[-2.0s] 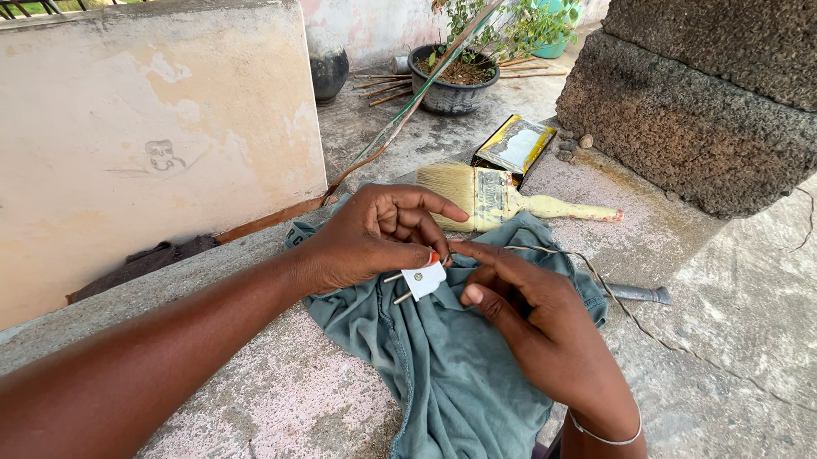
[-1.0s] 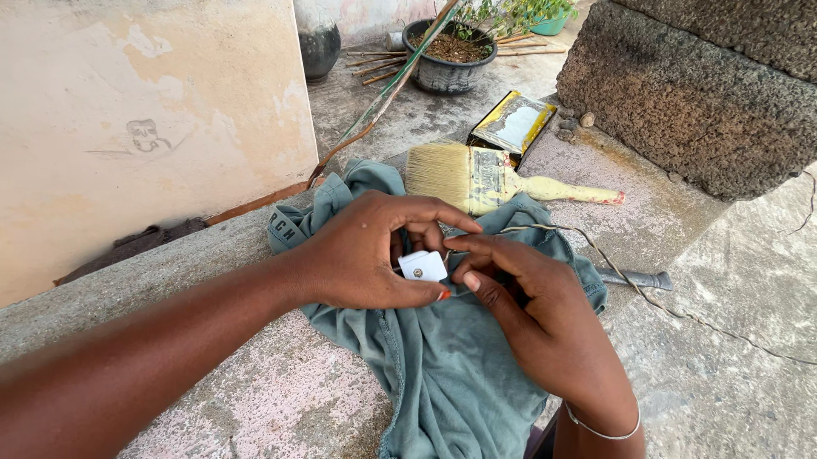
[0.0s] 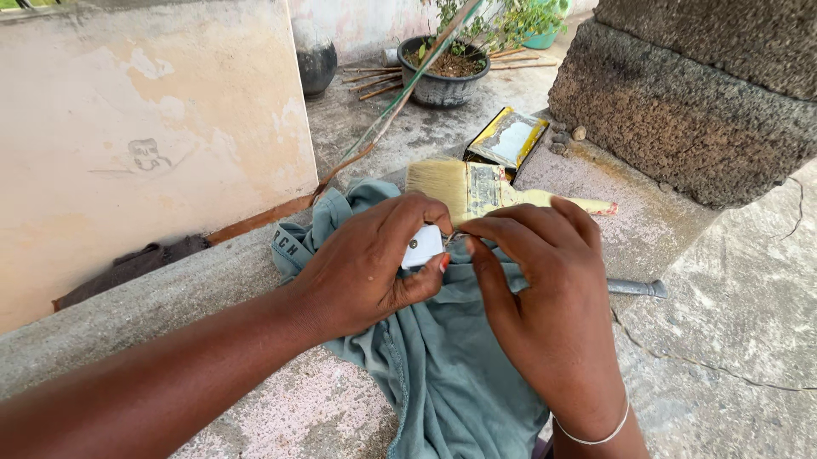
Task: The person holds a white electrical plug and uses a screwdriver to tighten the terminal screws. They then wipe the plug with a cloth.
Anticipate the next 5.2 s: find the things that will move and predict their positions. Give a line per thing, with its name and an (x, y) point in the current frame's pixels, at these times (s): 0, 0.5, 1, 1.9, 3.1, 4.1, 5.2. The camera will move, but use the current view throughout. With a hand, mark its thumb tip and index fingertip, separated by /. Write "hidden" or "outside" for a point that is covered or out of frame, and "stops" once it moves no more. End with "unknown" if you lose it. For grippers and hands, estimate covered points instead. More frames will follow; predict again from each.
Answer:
white two-pin plug with wire: (423, 246) (383, 224) (380, 242) (392, 251) (390, 269) (393, 238) (411, 230)
left hand: (444, 265)/(441, 225) (404, 244)/(396, 206) (397, 264)/(392, 206) (405, 278)/(403, 213) (397, 287)/(407, 236) (410, 260)/(415, 219) (426, 251)/(425, 211)
right hand: (472, 245)/(468, 227) (425, 227)/(423, 210) (428, 242)/(424, 225) (442, 249)/(425, 239) (438, 252)/(429, 277) (441, 233)/(440, 243) (459, 222)/(451, 239)

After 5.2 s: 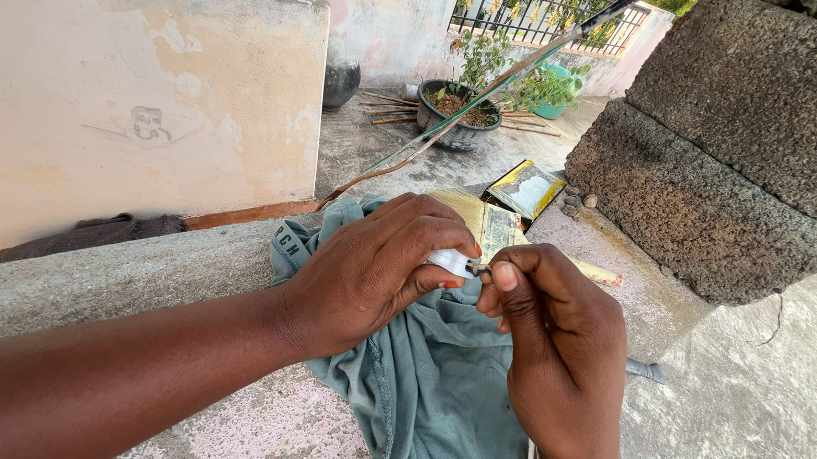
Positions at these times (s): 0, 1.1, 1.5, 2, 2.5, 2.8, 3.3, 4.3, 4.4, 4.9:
white two-pin plug with wire: (449, 263) (428, 204) (395, 161) (377, 141) (201, 239) (150, 236) (122, 220) (134, 254) (132, 255) (129, 261)
teal cloth: (440, 360) (440, 360) (400, 423) (410, 419) outside outside (364, 437) outside outside outside
left hand: (463, 288)/(472, 246) (436, 218)/(437, 181) (409, 178)/(414, 138) (402, 158)/(395, 121) (220, 258)/(207, 228) (172, 254)/(167, 228) (108, 223)/(143, 205) (92, 245)/(154, 235) (96, 246)/(153, 237) (93, 250)/(146, 245)
right hand: (501, 264)/(486, 280) (473, 322)/(456, 313) (394, 304)/(360, 265) (315, 236)/(311, 199) (207, 365)/(207, 341) (195, 276)/(204, 284) (183, 194)/(190, 206) (144, 294)/(135, 262) (139, 297)/(130, 267) (139, 303)/(129, 265)

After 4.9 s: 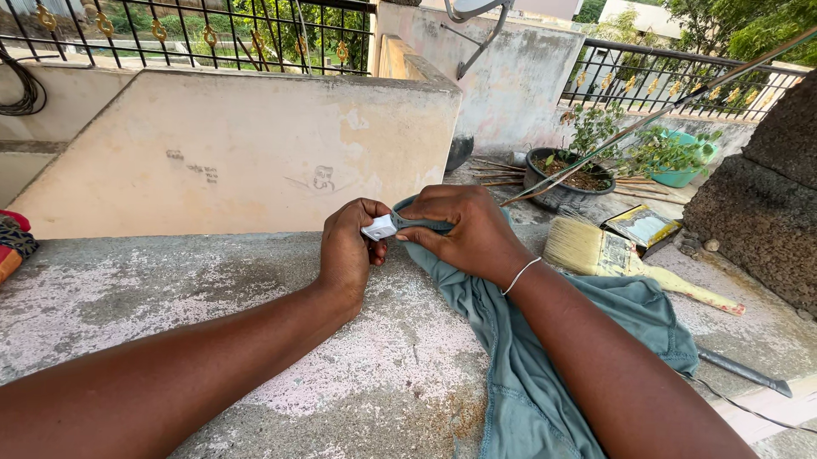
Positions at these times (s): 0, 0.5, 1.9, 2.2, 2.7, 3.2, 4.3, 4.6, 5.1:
white two-pin plug with wire: (380, 228) (381, 233) (381, 235) (388, 240) (390, 244) (401, 224) (409, 229) (417, 226) (415, 225)
teal cloth: (530, 354) (525, 352) (525, 347) (528, 343) (532, 340) (533, 339) (538, 337) (538, 339) (539, 344)
left hand: (367, 219)/(389, 220) (370, 222)/(389, 228) (370, 222)/(384, 210) (380, 229)/(390, 211) (380, 230)/(394, 216) (395, 226)/(369, 188) (412, 250)/(413, 191) (412, 248)/(420, 199) (414, 244)/(410, 195)
right hand: (403, 241)/(401, 219) (403, 250)/(403, 236) (405, 253)/(403, 226) (408, 252)/(404, 242) (417, 239)/(410, 235) (422, 233)/(414, 219) (425, 233)/(440, 239) (425, 236)/(423, 237) (425, 232)/(428, 237)

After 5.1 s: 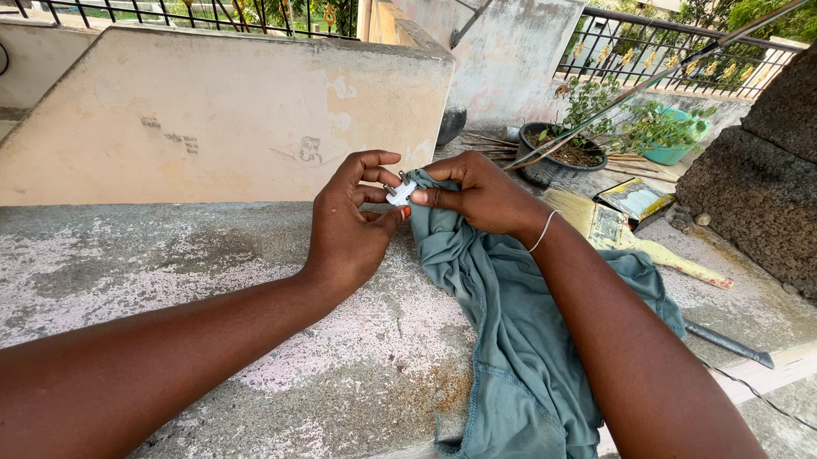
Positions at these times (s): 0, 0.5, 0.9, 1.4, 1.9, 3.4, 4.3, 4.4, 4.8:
white two-pin plug with wire: (402, 194) (403, 195) (384, 183) (404, 192) (404, 194) (409, 220) (415, 229) (416, 228) (412, 215)
left hand: (401, 214)/(397, 160) (405, 214)/(394, 153) (393, 200)/(373, 157) (423, 219)/(420, 172) (426, 217)/(420, 178) (414, 242)/(407, 219) (416, 255)/(410, 233) (418, 253)/(411, 232) (420, 234)/(423, 226)
right hand: (412, 202)/(416, 208) (420, 174)/(405, 170) (434, 151)/(447, 159) (435, 155)/(448, 178) (449, 162)/(440, 165) (436, 209)/(421, 190) (433, 214)/(426, 206) (432, 215)/(424, 208) (430, 198)/(421, 196)

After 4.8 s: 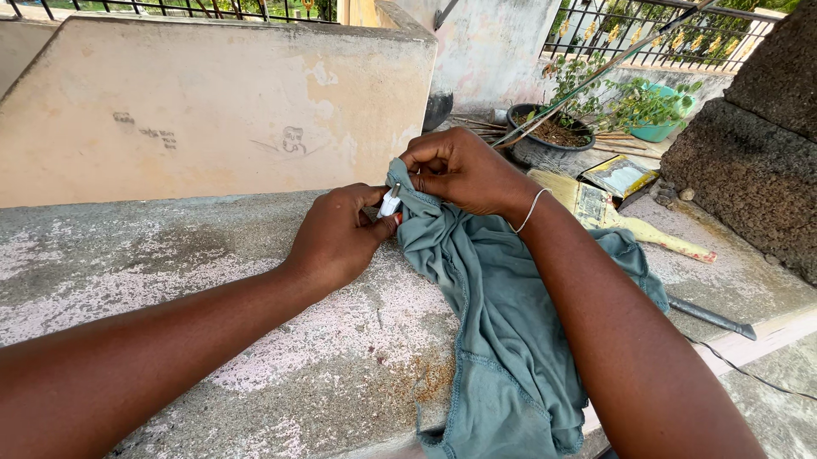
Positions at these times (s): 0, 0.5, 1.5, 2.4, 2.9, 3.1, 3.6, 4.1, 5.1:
white two-pin plug with wire: (389, 204) (391, 191) (384, 183) (376, 183) (383, 186) (375, 179) (352, 198) (366, 195) (369, 195)
teal cloth: (507, 309) (504, 308) (505, 298) (505, 302) (504, 301) (504, 301) (504, 287) (511, 284) (509, 307)
left hand: (397, 223)/(401, 215) (391, 197)/(403, 188) (378, 188)/(389, 171) (388, 206)/(374, 172) (392, 209)/(376, 173) (378, 197)/(366, 150) (368, 208)/(357, 154) (384, 212)/(389, 173) (390, 214)/(378, 148)
right hand: (407, 186)/(397, 183) (411, 172)/(421, 168) (409, 160)/(417, 162) (407, 183)/(405, 175) (412, 172)/(401, 172) (416, 154)/(409, 160) (459, 106)/(446, 97) (495, 81)/(483, 61) (399, 194)/(391, 186)

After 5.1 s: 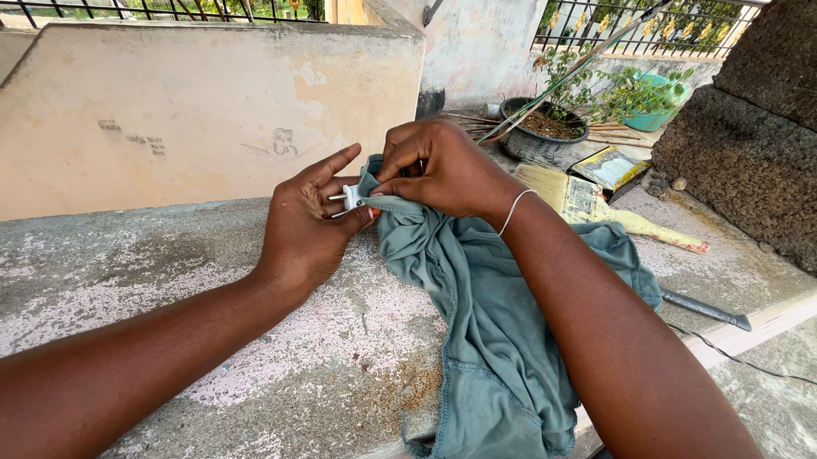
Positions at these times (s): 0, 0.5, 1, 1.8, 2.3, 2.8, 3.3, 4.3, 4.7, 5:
white two-pin plug with wire: (352, 196) (349, 187) (348, 187) (341, 184) (342, 182) (352, 177) (358, 180) stops
left hand: (375, 215)/(360, 146) (338, 176)/(347, 150) (337, 174)/(364, 168) (329, 173)/(354, 163) (330, 169)/(357, 163) (343, 161)/(368, 175) (349, 170)/(364, 160) (350, 174)/(365, 162) (354, 176)/(368, 163) (353, 173)/(365, 158)
right hand: (383, 194)/(375, 186) (434, 127)/(418, 117) (390, 175)/(374, 164) (396, 208)/(383, 203) (387, 174)/(375, 171) (368, 193)/(372, 155) (372, 193)/(377, 169) (379, 188)/(374, 167) (376, 188)/(373, 161) (376, 185)/(379, 162)

